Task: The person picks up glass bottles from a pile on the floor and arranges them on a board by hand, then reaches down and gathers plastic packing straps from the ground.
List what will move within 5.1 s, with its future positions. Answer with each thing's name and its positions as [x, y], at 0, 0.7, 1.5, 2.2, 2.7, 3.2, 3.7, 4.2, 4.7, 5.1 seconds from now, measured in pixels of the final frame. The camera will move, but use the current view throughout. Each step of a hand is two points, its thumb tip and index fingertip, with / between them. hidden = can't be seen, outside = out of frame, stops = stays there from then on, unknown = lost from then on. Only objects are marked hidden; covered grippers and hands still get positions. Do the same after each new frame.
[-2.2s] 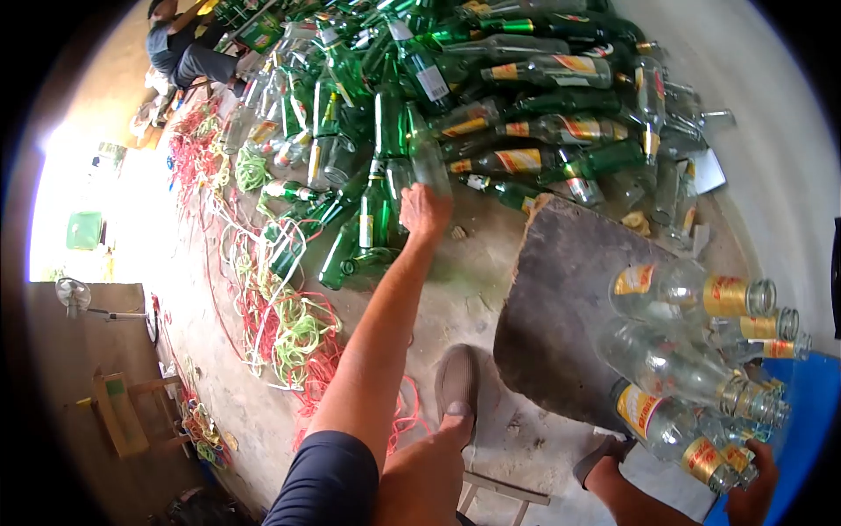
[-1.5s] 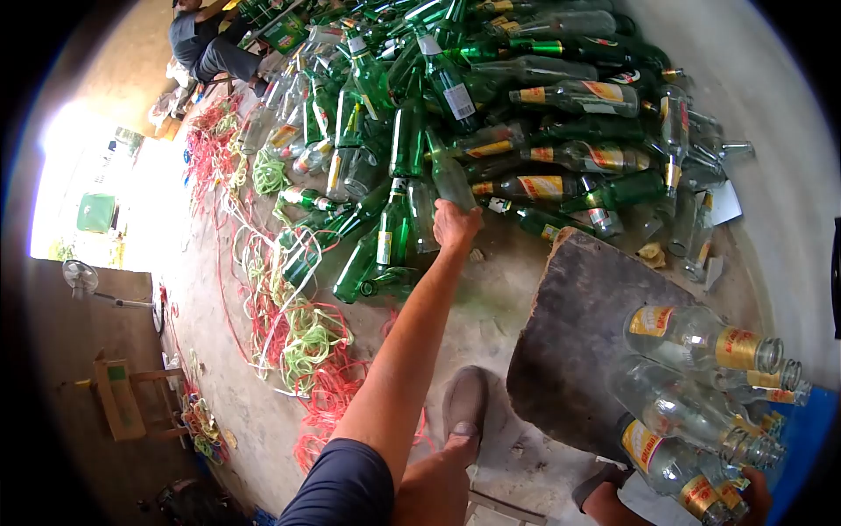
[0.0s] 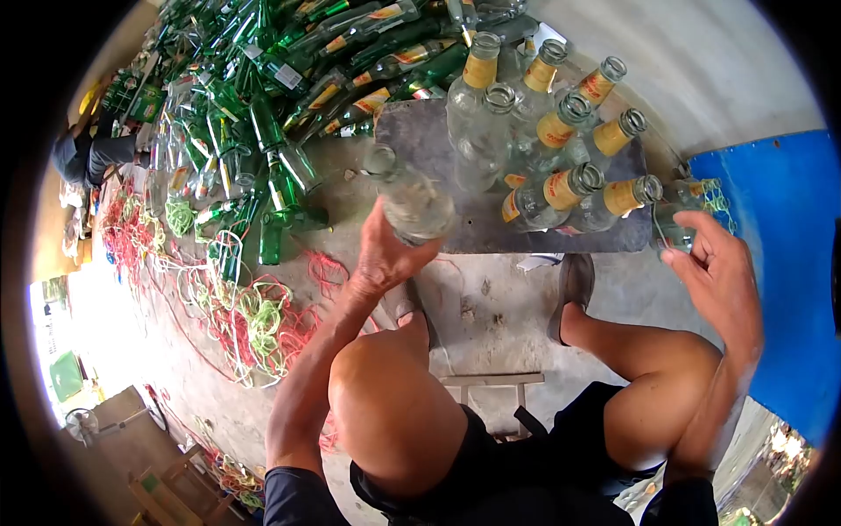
clear glass bottle: [411, 200] [484, 202] stops
clear glass bottle: [297, 166] [297, 166] [297, 166] [297, 166] [297, 166] [294, 161] [305, 162] [324, 177] [334, 185] [319, 180]
left hand: [439, 238]/[419, 191] [478, 231]/[467, 181] [480, 233]/[460, 180] [450, 238]/[436, 194] [316, 172]/[303, 177] [316, 169]/[294, 180] [327, 169]/[311, 180] [336, 174]/[332, 187] [331, 179]/[336, 184] [320, 201]/[328, 198]
right hand: [676, 257]/[679, 226] [670, 266]/[678, 232] [677, 270]/[677, 235] [674, 270]/[674, 231] [680, 261]/[678, 230] [672, 247]/[672, 200] [673, 231]/[659, 190] [677, 250]/[678, 231] [673, 252]/[672, 220] [683, 248]/[693, 220]

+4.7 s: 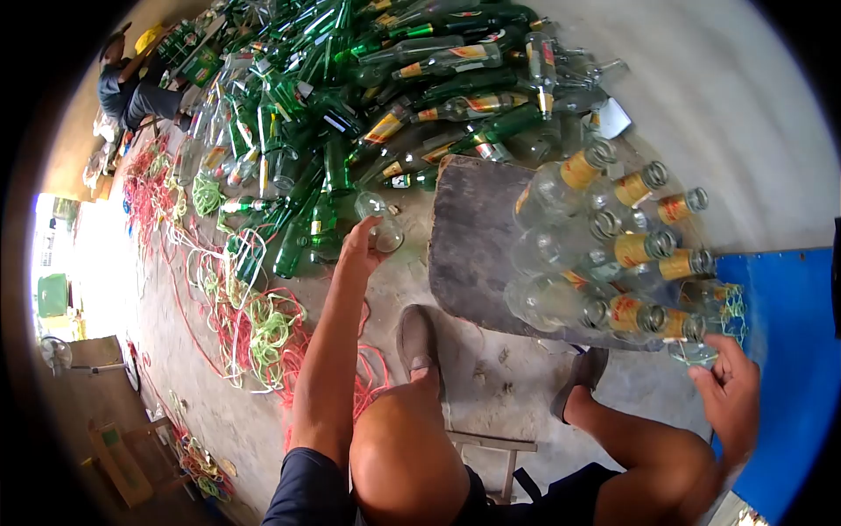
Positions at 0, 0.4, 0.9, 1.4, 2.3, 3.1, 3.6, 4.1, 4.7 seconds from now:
clear glass bottle: [378, 221] [372, 222] [602, 318] [748, 454] [705, 399] [648, 364] [638, 358] stops
left hand: [378, 216]/[380, 221] [370, 247]/[378, 244] outside/[562, 362] [661, 503]/[710, 432] [655, 444]/[663, 411] [639, 411]/[630, 376] [623, 404]/[614, 365] [216, 388]/[216, 373] [294, 397]/[291, 392]
right hand: [697, 378]/[704, 350] [708, 379]/[723, 356] [789, 471]/[796, 409] unknown

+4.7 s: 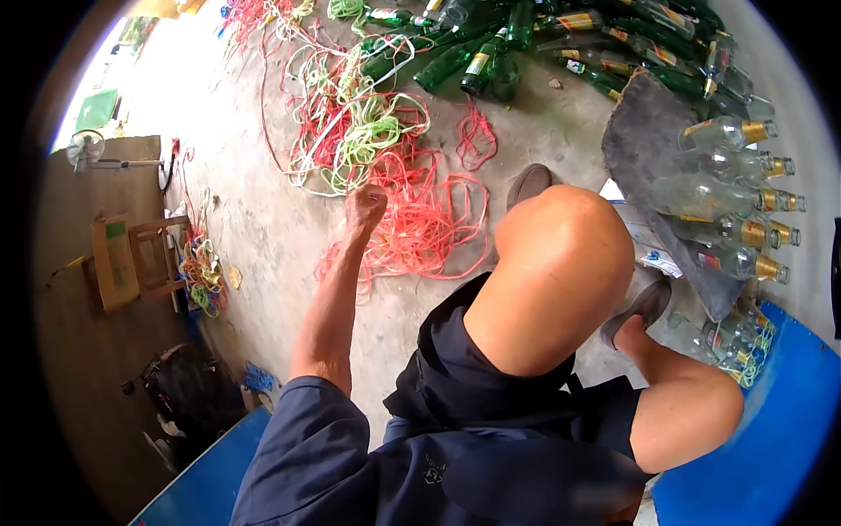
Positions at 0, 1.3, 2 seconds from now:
red plastic packing straps: [410, 226] [405, 215] [268, 393]
left hand: [383, 196]/[380, 190] [406, 180]/[405, 171] [220, 178]/[219, 160]
right hand: [664, 391]/[668, 389] [666, 406]/[666, 403] [731, 436]/[728, 428]

